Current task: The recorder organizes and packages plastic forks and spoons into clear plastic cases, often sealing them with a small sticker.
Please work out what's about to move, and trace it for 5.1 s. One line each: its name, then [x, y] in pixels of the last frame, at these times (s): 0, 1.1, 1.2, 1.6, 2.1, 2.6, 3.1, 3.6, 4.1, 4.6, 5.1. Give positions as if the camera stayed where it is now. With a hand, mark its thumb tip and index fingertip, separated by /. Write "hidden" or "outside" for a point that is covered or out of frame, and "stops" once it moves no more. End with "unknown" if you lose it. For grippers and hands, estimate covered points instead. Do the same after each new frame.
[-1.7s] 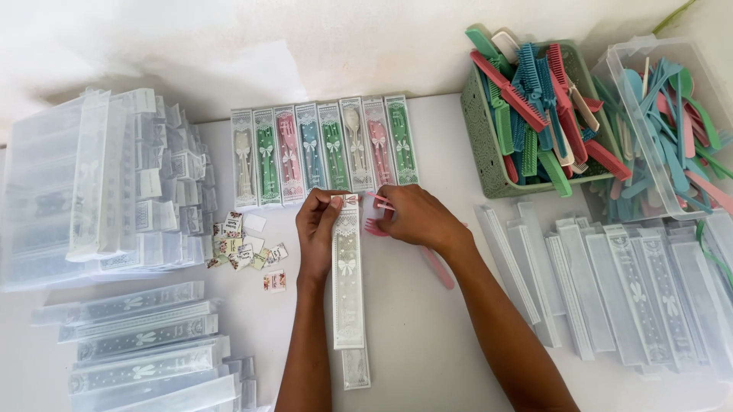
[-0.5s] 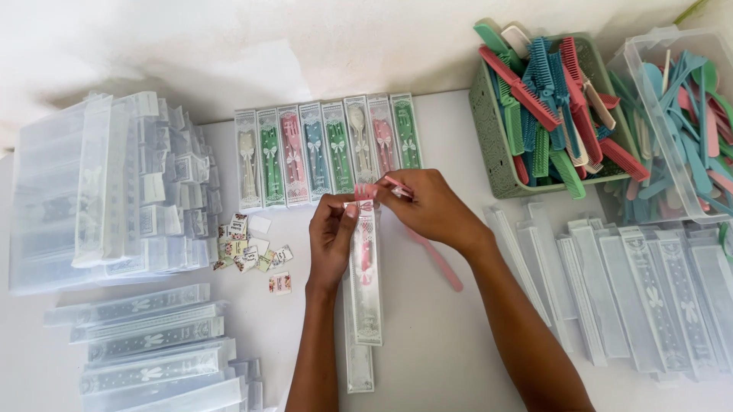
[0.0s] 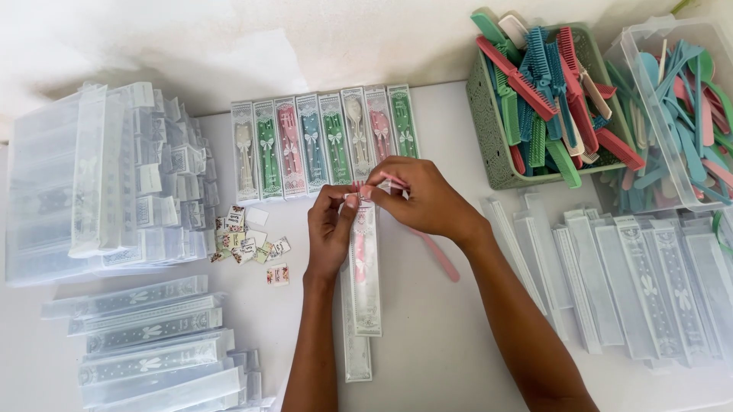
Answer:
clear plastic case with bow print and sticker: [364, 265] [375, 272] [375, 272] [375, 271] [371, 270] [370, 270] [372, 277] [377, 276] [372, 273] stops
pink plastic fork: [360, 238] [371, 268] [371, 269] [374, 284] stops
pink plastic spoon: [433, 248] [400, 160] [405, 160] [383, 190] [369, 238] [367, 257] [373, 266] [377, 268] [371, 267] stops
pair of pink chopsticks: [393, 181] [453, 149] [458, 147] [414, 164] [402, 181] [393, 181] [439, 145] [407, 158] [380, 186] [374, 198] [373, 244]
left hand: [354, 197]/[356, 196] [369, 206]/[369, 205] [370, 206]/[370, 205] [369, 207]/[369, 206] [361, 205]/[362, 205] [354, 204]/[358, 204] [371, 212]/[372, 214] [374, 211]/[375, 211] [367, 207]/[369, 208] stops
right hand: [368, 194]/[370, 189] [416, 133]/[415, 142] [420, 131]/[418, 138] [386, 165]/[399, 174] [369, 193]/[376, 192] [365, 203]/[371, 197] [453, 122]/[434, 111] [412, 133]/[394, 126] [375, 193]/[365, 180] [375, 182]/[366, 167] [381, 193]/[371, 201]

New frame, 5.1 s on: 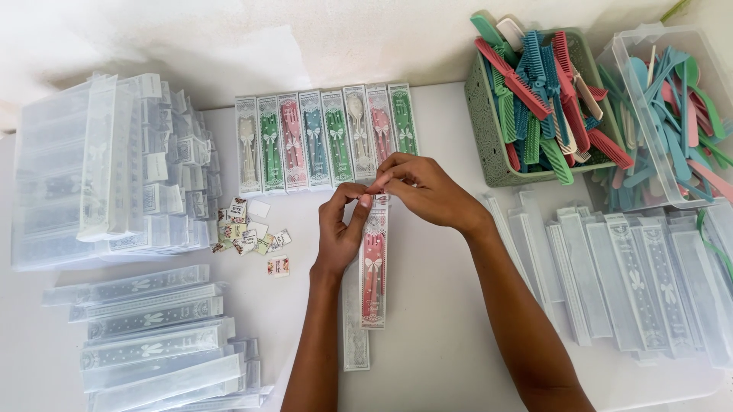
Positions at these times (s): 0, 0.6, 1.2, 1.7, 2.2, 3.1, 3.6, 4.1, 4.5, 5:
clear plastic case with bow print and sticker: [373, 262] [370, 259] [371, 241] [380, 240] [388, 232] [394, 232] [392, 233] [396, 232] [373, 216] [397, 164]
pair of pink chopsticks: [376, 235] [373, 261] hidden hidden hidden hidden hidden hidden hidden hidden
left hand: [367, 196]/[369, 197] [359, 192]/[363, 195] [351, 186]/[348, 188] [358, 191]/[364, 185] [364, 187]/[364, 179] [376, 191]/[369, 180] [375, 188]/[373, 174] [385, 194]/[380, 174] [348, 176]/[342, 163] [328, 178]/[320, 156]
right hand: [384, 185]/[374, 192] [389, 182]/[368, 173] [369, 211]/[370, 184] [380, 206]/[384, 183] [388, 198]/[391, 179] [390, 193]/[389, 177] [386, 194]/[389, 179] [393, 187]/[391, 173] [375, 203]/[381, 174] [405, 201]/[412, 173]

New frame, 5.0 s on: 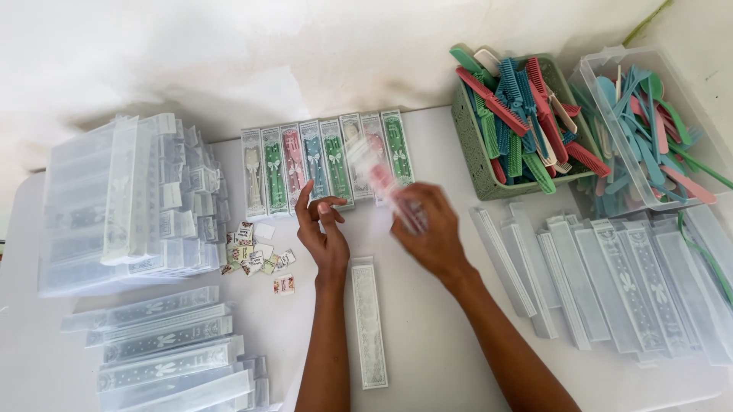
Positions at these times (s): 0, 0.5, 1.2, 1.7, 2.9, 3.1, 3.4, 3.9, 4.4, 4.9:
clear plastic case with bow print and sticker: [386, 185] [419, 145] [416, 147] stops
clear plastic case with white pattern: [369, 324] [369, 324] [369, 324] [369, 324] [385, 266] [383, 265] [379, 270] [375, 273] [406, 274] [389, 280]
left hand: [323, 201]/[316, 182] [311, 199]/[327, 196] [311, 201]/[327, 201] [313, 204]/[331, 206] [387, 233]/[373, 205] [386, 233]/[374, 204] [388, 230]/[376, 204] [376, 230]/[377, 213] [378, 226]/[374, 220] [377, 223]/[376, 223]
right hand: [396, 219]/[400, 194] [417, 157]/[422, 152] [414, 166]/[417, 152] [415, 168]/[417, 145] [390, 226]/[387, 212] [388, 223]/[382, 205] [386, 229]/[383, 210] [385, 219]/[388, 210] stops

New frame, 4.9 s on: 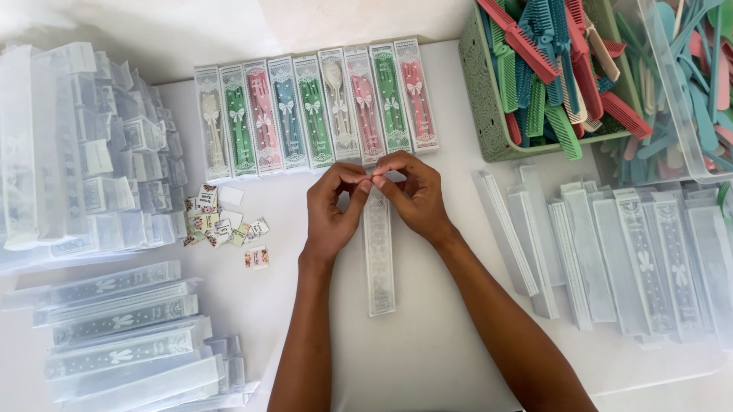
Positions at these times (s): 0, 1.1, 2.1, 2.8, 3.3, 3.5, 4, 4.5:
left hand: [367, 182]/[366, 182] [371, 183]/[371, 183] [354, 175]/[346, 195] [358, 177]/[349, 198] stops
right hand: [377, 179]/[377, 172] [378, 177]/[378, 169] [434, 163]/[435, 149] [692, 3]/[716, 13] outside outside outside/[727, 12] outside

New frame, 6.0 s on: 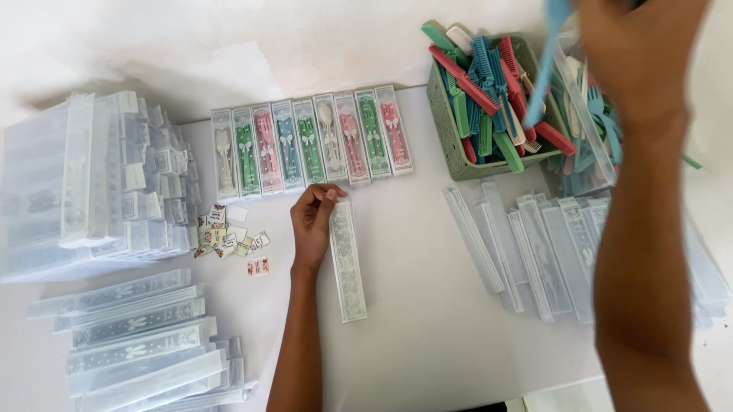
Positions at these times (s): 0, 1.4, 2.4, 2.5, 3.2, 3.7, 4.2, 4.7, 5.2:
clear plastic case with white pattern: [347, 260] [331, 264] [332, 265] [334, 265] [333, 265] [333, 265] [330, 264] [346, 261] [348, 259]
blue plastic fork: hidden [386, 239] [382, 196] stops
pair of blue chopsticks: hidden [363, 214] [362, 223] [361, 221] [358, 209] [370, 181] [366, 193] [382, 163] [357, 160]
left hand: [331, 192]/[329, 208] [317, 197]/[314, 211] [319, 198]/[318, 212] [319, 198]/[318, 212] [320, 199]/[317, 213] [316, 199]/[315, 213] [312, 198]/[312, 212] [331, 195]/[329, 211] [334, 199]/[334, 212]

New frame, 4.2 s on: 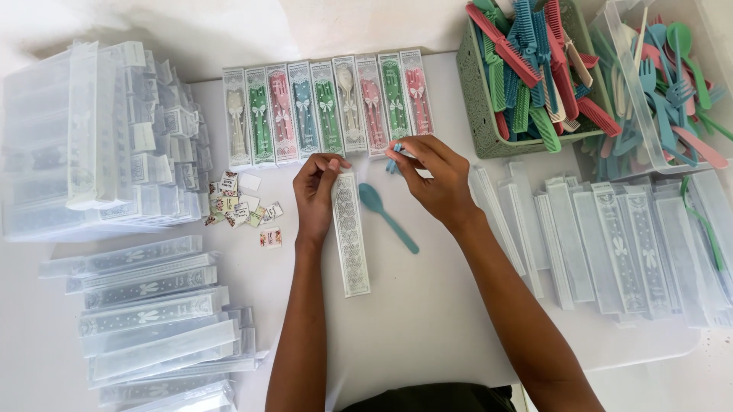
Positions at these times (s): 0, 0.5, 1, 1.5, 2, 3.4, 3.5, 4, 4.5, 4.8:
clear plastic case with white pattern: [350, 232] [367, 230] [369, 228] [371, 229] [369, 227] [371, 227] [370, 227] [369, 226] [368, 229] [371, 232]
blue plastic spoon: [388, 217] [388, 217] [388, 217] [388, 217] [388, 217] [388, 217] [388, 217] [395, 223] [406, 121] [388, 101]
blue plastic fork: [407, 164] [407, 164] [407, 164] [418, 174] [428, 183] [370, 192] [368, 192] [367, 197] stops
pair of blue chopsticks: [395, 158] [415, 125] [386, 121] [370, 146] [368, 234] [370, 235] [369, 235] [367, 234] [367, 237] [370, 240]
left hand: [334, 162]/[333, 177] [355, 159]/[352, 176] [358, 164]/[357, 178] [359, 163]/[359, 173] [353, 159]/[353, 172] [356, 159]/[356, 172] [354, 158]/[356, 171] [352, 157]/[356, 170] [352, 158]/[359, 172] [358, 160]/[364, 172]
right hand: [393, 154]/[394, 141] [416, 116]/[417, 106] [396, 99]/[394, 86] [370, 126]/[373, 95] [398, 141]/[404, 145] [372, 141]/[368, 133] [375, 140]/[374, 142] [381, 198]/[389, 188] [404, 113]/[407, 108] [407, 85]/[408, 76]

